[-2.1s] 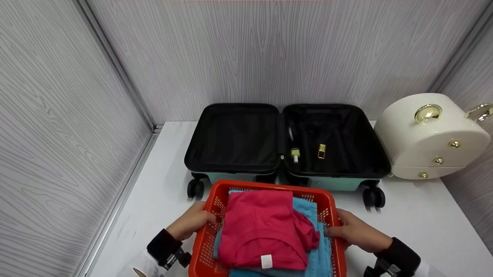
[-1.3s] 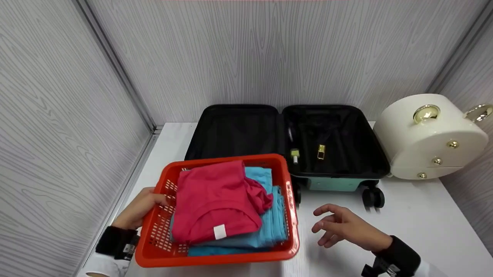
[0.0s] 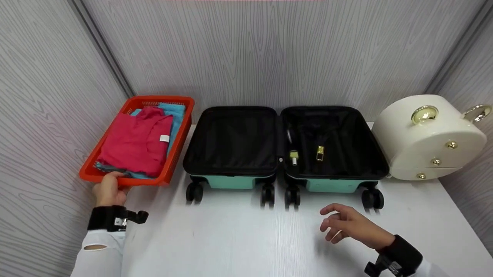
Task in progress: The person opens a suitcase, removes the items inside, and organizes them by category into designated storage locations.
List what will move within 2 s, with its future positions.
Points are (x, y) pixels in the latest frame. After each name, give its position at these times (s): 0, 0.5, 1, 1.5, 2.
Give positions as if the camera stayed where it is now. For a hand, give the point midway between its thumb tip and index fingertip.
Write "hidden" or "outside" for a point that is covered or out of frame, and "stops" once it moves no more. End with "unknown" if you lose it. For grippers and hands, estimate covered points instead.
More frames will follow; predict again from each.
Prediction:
red plastic basket of folded clothes: (140, 142) (153, 146) (159, 142) (152, 144) (152, 145)
left hand: (117, 168) (129, 168) (139, 164) (134, 167) (125, 162)
right hand: (319, 215) (319, 214) (334, 195) (348, 183) (363, 165)

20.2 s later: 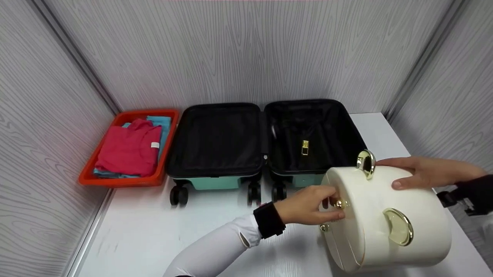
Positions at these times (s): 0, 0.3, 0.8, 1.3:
cream middle drawer with gold knob: (338, 227) (338, 225) (332, 222) (325, 222)
left hand: (335, 206) (327, 215) (316, 217) (301, 218)

